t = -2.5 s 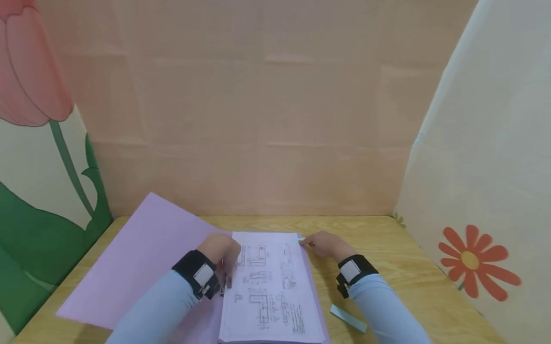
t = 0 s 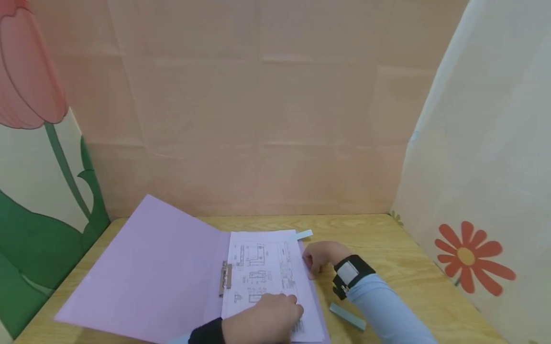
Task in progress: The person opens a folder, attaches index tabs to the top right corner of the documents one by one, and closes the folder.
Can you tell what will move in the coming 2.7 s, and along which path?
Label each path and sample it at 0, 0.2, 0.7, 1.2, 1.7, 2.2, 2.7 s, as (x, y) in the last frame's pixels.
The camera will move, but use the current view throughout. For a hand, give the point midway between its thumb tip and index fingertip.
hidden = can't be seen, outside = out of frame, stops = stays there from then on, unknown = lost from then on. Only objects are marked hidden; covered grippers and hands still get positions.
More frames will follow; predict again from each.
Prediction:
white sheet with technical drawing: (267, 281) (267, 280) (267, 278) (268, 271) (219, 266) (201, 279) (202, 289)
light blue index tab: (304, 234) (304, 234) (304, 234) (305, 238) (241, 230) (171, 222) (174, 216)
left hand: (311, 333) (308, 330) (311, 322) (311, 284) (210, 291) (178, 297) (269, 244)

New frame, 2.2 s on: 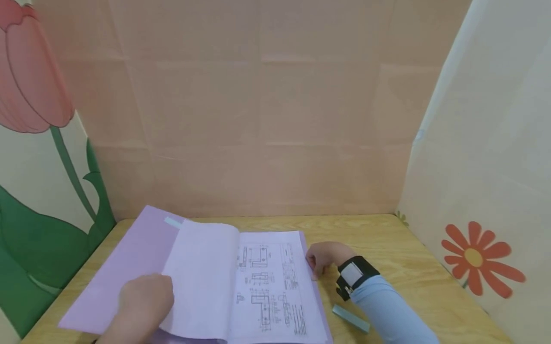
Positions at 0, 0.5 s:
left hand: (179, 297) (269, 244)

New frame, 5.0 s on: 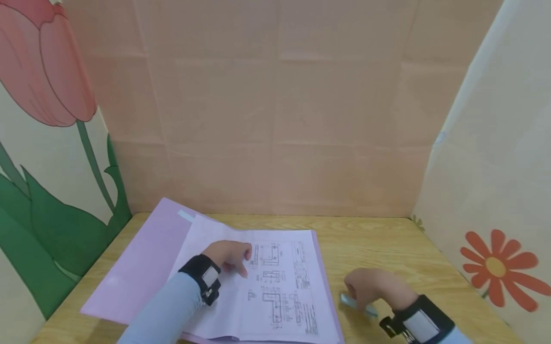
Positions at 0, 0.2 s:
pad of light blue index tabs: (358, 305) (341, 271)
right hand: (372, 300) (358, 275)

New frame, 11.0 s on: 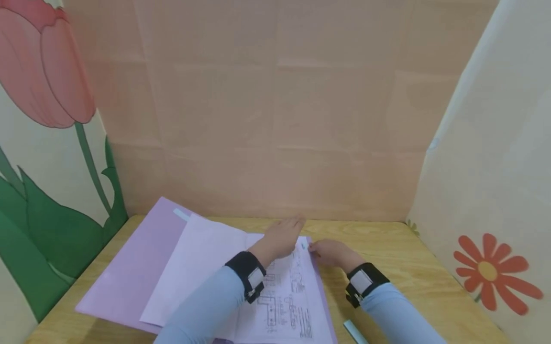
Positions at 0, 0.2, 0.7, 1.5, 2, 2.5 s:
left hand: (313, 232) (321, 240) (316, 252) stops

